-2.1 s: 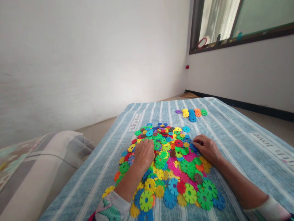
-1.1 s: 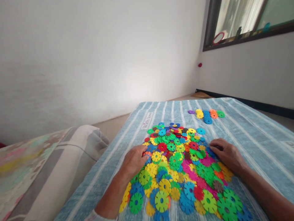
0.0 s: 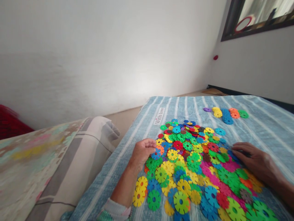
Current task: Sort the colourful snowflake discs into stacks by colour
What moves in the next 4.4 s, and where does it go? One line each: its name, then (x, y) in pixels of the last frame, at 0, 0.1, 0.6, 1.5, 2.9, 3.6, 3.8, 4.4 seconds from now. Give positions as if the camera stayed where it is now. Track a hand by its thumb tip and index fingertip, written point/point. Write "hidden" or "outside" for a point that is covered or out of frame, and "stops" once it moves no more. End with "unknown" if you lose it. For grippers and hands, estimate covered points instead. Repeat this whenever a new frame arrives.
orange snowflake disc: (160, 150) (160, 150) (160, 150) (160, 150) (160, 150) (160, 150) (160, 150) (171, 157)
left hand: (156, 150)/(157, 145) (156, 151)/(158, 145) (160, 147)/(160, 146) (178, 157)/(180, 150) (168, 148)/(167, 144) (202, 185)/(195, 162) (205, 189)/(197, 165) (169, 158)/(168, 154)
right hand: (233, 151)/(231, 151) (233, 152)/(231, 151) (231, 149)/(228, 149) (230, 146)/(227, 148) (232, 148)/(229, 149) stops

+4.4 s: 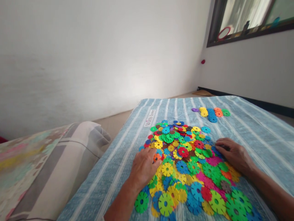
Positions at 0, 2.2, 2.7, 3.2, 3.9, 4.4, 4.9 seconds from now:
orange snowflake disc: (158, 158) (224, 112) (218, 112) stops
right hand: (216, 146)/(215, 147) (227, 114)/(224, 113) (221, 113)/(220, 111) (225, 120)/(223, 118) (207, 146)/(204, 146) stops

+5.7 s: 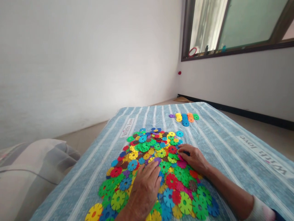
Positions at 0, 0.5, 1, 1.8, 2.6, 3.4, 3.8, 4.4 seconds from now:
green snowflake disc: hidden hidden hidden (161, 165) (164, 164) (168, 167) (169, 168) (179, 153)
left hand: (157, 176)/(162, 170) (157, 175)/(161, 166) (162, 167)/(159, 159) (159, 165)/(163, 165) (159, 165)/(162, 164) (169, 175)/(169, 174) (169, 176)/(169, 174) (153, 156)/(153, 148)
right hand: (181, 154)/(178, 154) (181, 153)/(178, 154) (176, 172)/(173, 162) (182, 184)/(173, 169) (182, 171)/(182, 167) (169, 172)/(174, 170) (171, 175)/(173, 172) (179, 152)/(182, 153)

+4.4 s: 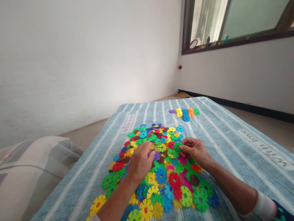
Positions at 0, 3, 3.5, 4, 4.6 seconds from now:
green snowflake disc: (178, 147) (195, 112) (196, 111) (197, 114) (197, 114)
right hand: (178, 146)/(181, 147) (197, 114)/(198, 111) (196, 114)/(199, 110) (195, 134)/(194, 133) (217, 216)/(200, 168)

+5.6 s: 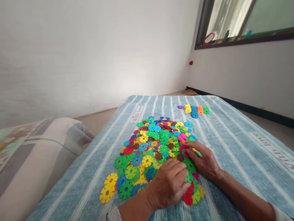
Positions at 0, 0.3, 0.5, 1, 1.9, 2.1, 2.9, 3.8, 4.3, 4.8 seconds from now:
blue snowflake disc: hidden hidden hidden hidden (173, 160) (177, 156) (173, 164) (197, 115) (194, 114) (193, 113)
left hand: (190, 184)/(188, 178) (163, 148)/(164, 145) (157, 146)/(159, 146) (152, 152)/(149, 160) (149, 169)/(145, 169) (152, 159)/(147, 163) (170, 167)/(167, 169) (163, 159)/(162, 166) stops
right hand: (188, 151)/(185, 145) (179, 185)/(173, 174) (176, 188)/(168, 172) (182, 161)/(179, 158) (176, 163)/(173, 161) (179, 158)/(177, 159) (177, 164)/(174, 164) (196, 114)/(198, 114) (195, 115)/(195, 113) (195, 115)/(195, 113)

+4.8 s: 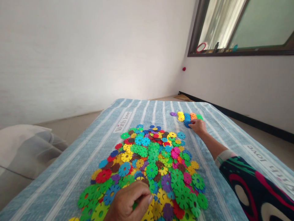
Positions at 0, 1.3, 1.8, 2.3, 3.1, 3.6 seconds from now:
left hand: (150, 195)/(148, 206) (151, 195)/(149, 206) (153, 193)/(150, 202) stops
right hand: (189, 124)/(189, 122) (194, 159)/(191, 159) (183, 206)/(187, 190) (184, 200)/(187, 194) (192, 184)/(195, 189) (203, 204)/(204, 211)

